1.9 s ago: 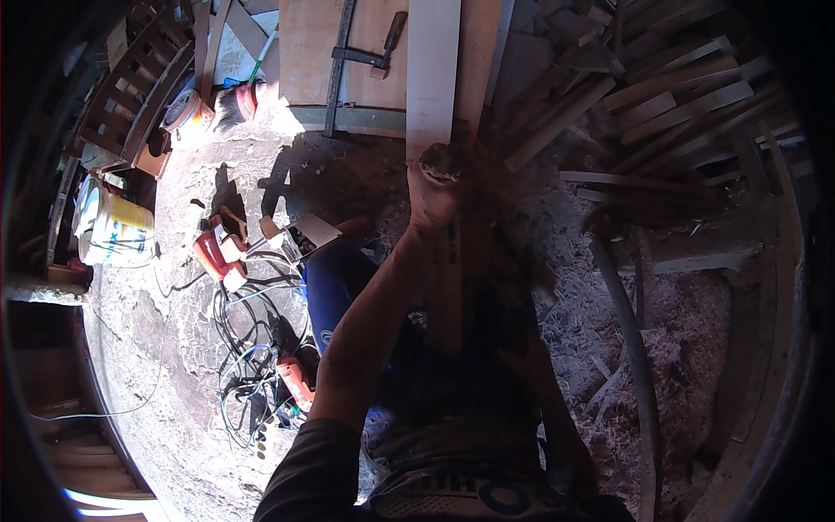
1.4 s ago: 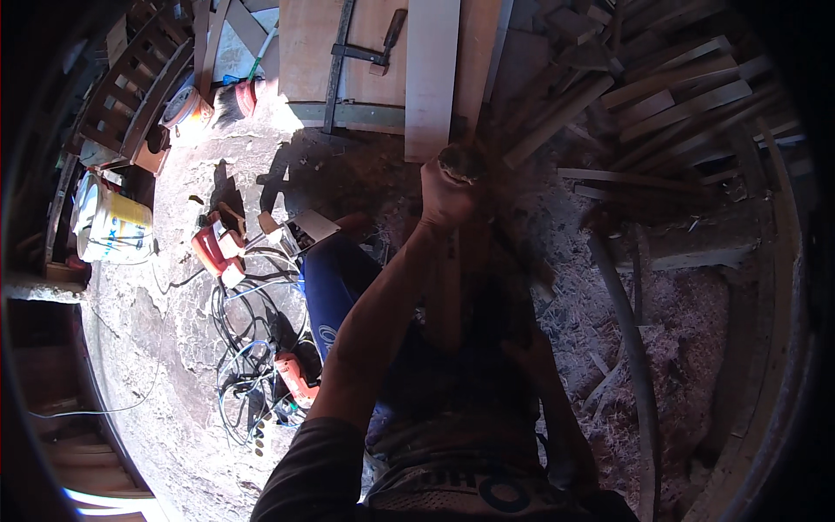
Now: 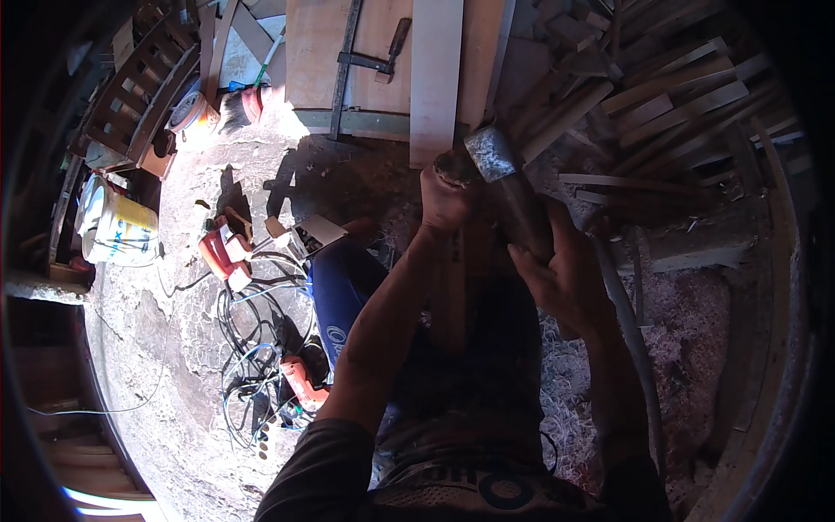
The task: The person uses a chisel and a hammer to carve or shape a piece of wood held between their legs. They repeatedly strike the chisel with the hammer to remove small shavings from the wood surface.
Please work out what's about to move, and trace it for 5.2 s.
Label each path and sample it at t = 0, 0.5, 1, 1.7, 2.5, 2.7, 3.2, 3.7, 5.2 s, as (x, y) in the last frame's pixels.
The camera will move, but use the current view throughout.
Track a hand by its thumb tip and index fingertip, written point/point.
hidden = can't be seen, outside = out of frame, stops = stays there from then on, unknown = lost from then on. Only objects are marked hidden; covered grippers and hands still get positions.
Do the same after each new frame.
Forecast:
chisel with battered wooden handle: (453, 174) (454, 176) (454, 172) (455, 168) (456, 173) (455, 180) (453, 162) stops
hatchet-style hammer with wooden handle: (522, 215) (522, 168) (498, 207) (583, 140) (600, 127) (504, 188) (639, 71) (559, 80) (630, 50)
left hand: (477, 174)/(474, 168) (480, 174)/(476, 163) (486, 183)/(484, 158) (480, 165)/(480, 166) (480, 169)/(480, 167) (491, 173)/(488, 161) (477, 164)/(477, 161) (475, 155)/(474, 152) (475, 153)/(476, 152)
right hand: (517, 248)/(533, 195) (519, 211)/(539, 147) (511, 237)/(510, 191) (559, 183)/(585, 111) (563, 171)/(584, 86) (526, 214)/(525, 152) (558, 124)/(571, 41) (547, 136)/(551, 49) (559, 26)/outside

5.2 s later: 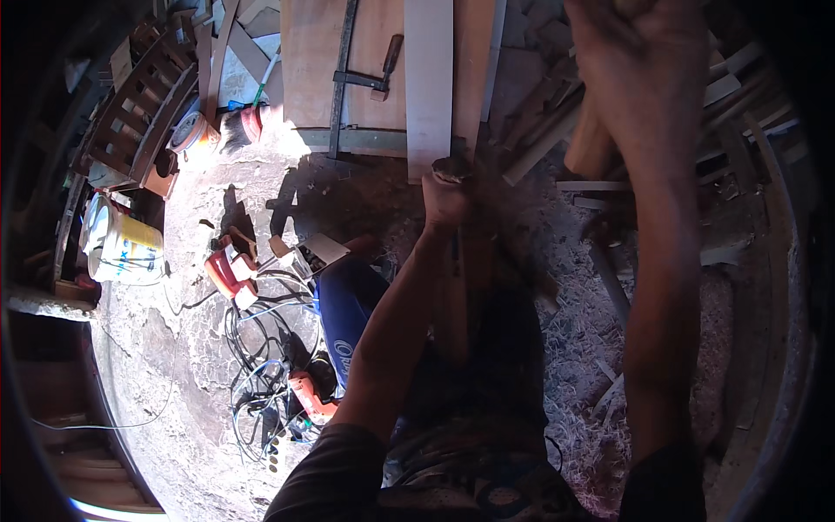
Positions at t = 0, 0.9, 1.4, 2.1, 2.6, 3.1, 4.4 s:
chisel with battered wooden handle: (450, 174) (466, 241) (446, 187) (456, 261) (453, 178) (455, 197) (443, 183)
hatchet-style hammer with wooden handle: (613, 65) (503, 236) (489, 150) (509, 239) (517, 317) (512, 311) (509, 315)
left hand: (471, 170)/(471, 169) (496, 219)/(492, 203) (476, 194)/(477, 190) (484, 242)/(473, 229) (469, 169)/(463, 172) (477, 167)/(477, 167) (475, 179)/(473, 181)
right hand: (543, 47)/outside (524, 259)/(513, 212) (524, 183)/(517, 139) (522, 268)/(521, 224) (512, 337)/(526, 307) (507, 333)/(516, 310) (503, 333)/(512, 308)

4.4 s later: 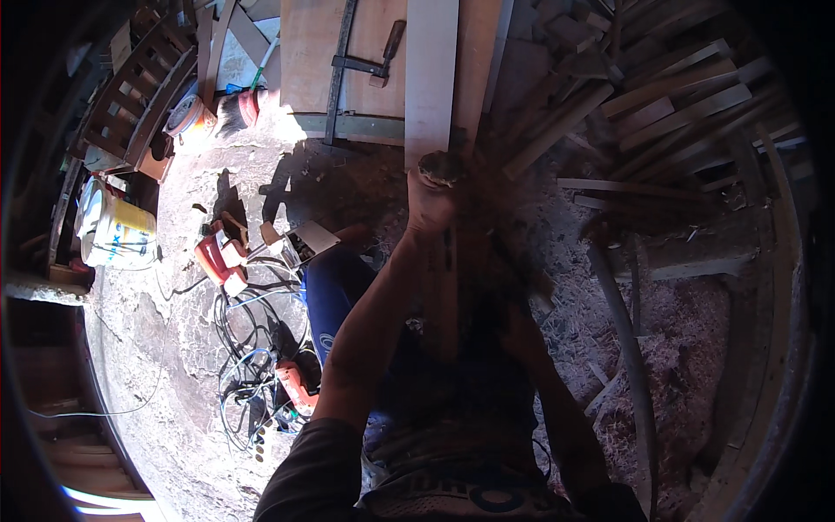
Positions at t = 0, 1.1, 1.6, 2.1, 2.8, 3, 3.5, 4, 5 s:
hatchet-style hammer with wooden handle: (504, 313) (519, 258) (485, 228) (513, 186) (587, 106) (509, 154) (632, 82) (497, 199) (500, 117)
left hand: (474, 171)/(471, 173) (468, 187)/(466, 186) (476, 194)/(474, 177) (476, 181)/(475, 176) (473, 177)/(472, 171) (479, 186)/(478, 176) (472, 170)/(470, 167) (481, 173)/(479, 162) (479, 177)/(477, 173)
right hand: (497, 331)/(508, 306) (508, 286)/(528, 240) (506, 252)/(504, 196) (518, 232)/(531, 152) (538, 187)/(564, 78) (520, 222)/(519, 152) (560, 124)/(585, 16) (517, 232)/(524, 167) (542, 181)/(544, 140)

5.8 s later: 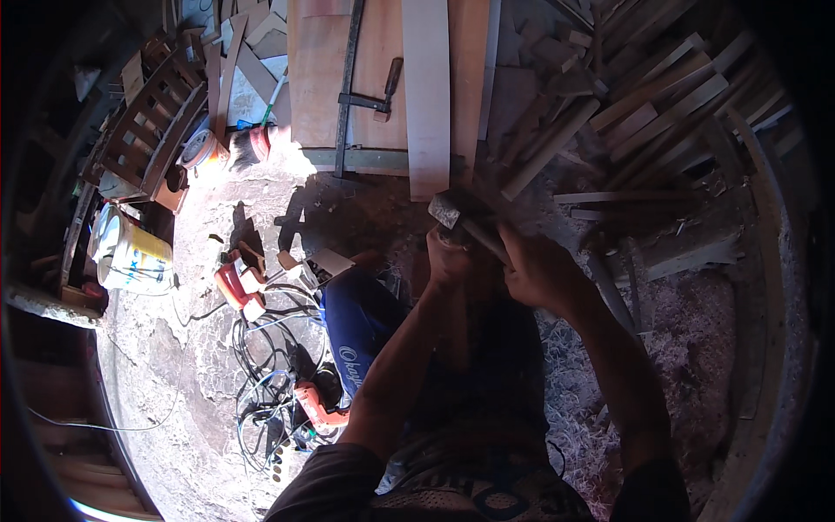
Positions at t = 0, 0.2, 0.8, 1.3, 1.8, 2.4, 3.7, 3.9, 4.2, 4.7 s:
chisel with battered wooden handle: (454, 238) (441, 197) (453, 240) (448, 233) (452, 254) (436, 186) (425, 223) (451, 208) (386, 149) (413, 226)
hatchet-style hammer with wooden handle: (487, 240) (484, 201) (492, 231) (487, 237) (512, 255) (510, 324) (506, 325) (518, 328) (521, 339) (507, 247)
left hand: (474, 224)/(471, 218) (463, 194)/(462, 190) (477, 225)/(475, 211) (480, 229)/(472, 216) (478, 243)/(465, 230) (460, 178)/(456, 185) (450, 186)/(444, 185) (478, 182)/(473, 181) (421, 141)/(414, 148) (451, 218)/(447, 212)
right hand: (506, 263)/(496, 222) (496, 232)/(492, 166) (511, 259)/(509, 208) (511, 260)/(501, 219) (522, 285)/(528, 243) (514, 343)/(520, 318) (508, 336)/(518, 313) (515, 338)/(526, 315) (517, 354)/(506, 341) (496, 264)/(504, 248)

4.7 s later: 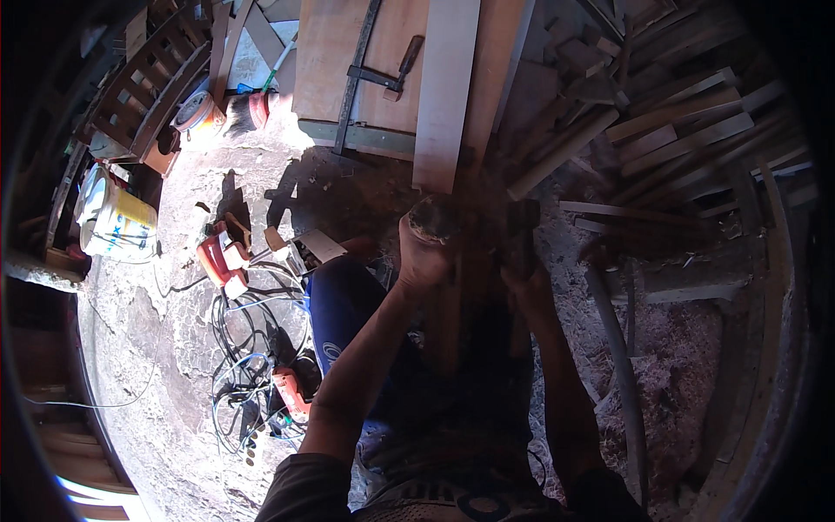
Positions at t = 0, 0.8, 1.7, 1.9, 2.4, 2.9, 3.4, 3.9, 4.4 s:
chisel with battered wooden handle: (432, 223) (473, 228) (464, 254) (462, 252) (456, 246) (468, 188) (465, 197) (462, 197) (453, 195)
hatchet-style hammer with wooden handle: (521, 256) (527, 297) (805, 311) (507, 291) (514, 336) (513, 340) (511, 342) (515, 340) (537, 315)
left hand: (474, 222)/(471, 214) (502, 238)/(497, 224) (493, 267)/(494, 253) (494, 268)/(493, 247) (500, 253)/(497, 245) (508, 192)/(501, 186) (498, 202)/(494, 197) (494, 199)/(489, 196) (485, 195)/(483, 197)
right hand: (507, 273)/(517, 256) (503, 321)/(516, 297) unknown

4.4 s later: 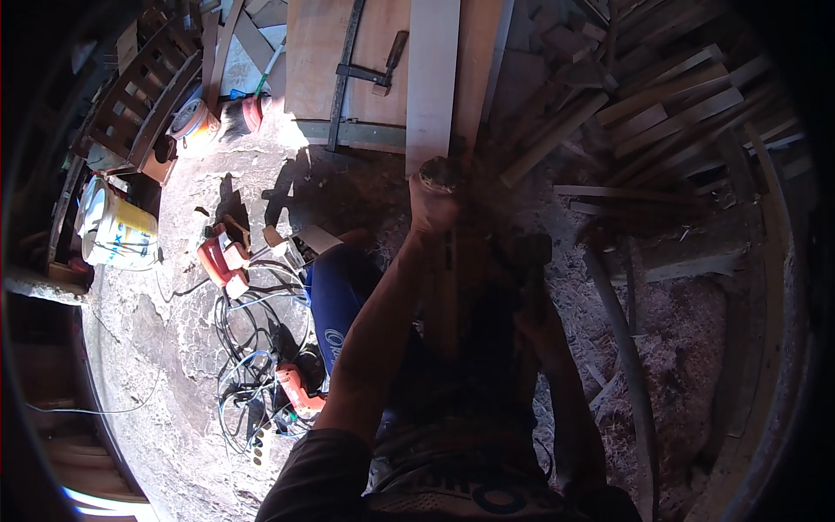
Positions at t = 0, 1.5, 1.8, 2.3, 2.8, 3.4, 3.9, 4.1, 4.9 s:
chisel with battered wooden handle: (438, 179) (455, 186) (446, 179) (448, 170) hidden hidden hidden (453, 211) (442, 163)
hatchet-style hammer with wooden handle: (532, 294) (498, 198) (495, 165) (596, 79) (480, 206) (488, 221) (483, 188) (488, 223) (495, 190)
left hand: (470, 176)/(468, 178) (481, 179)/(476, 169) (480, 180)/(478, 170) (473, 169)/(471, 166) (480, 175)/(475, 162) (484, 188)/(480, 172) (481, 179)/(480, 170) (488, 191)/(483, 176) (477, 176)/(476, 170)
right hand: (515, 321)/(526, 295) (507, 240)/(517, 172) (516, 226)/(517, 156) (551, 140)/(575, 47) (500, 239)/(496, 179) (506, 247)/(502, 187) (517, 202)/(512, 145) (511, 254)/(507, 194) (522, 232)/(529, 158)

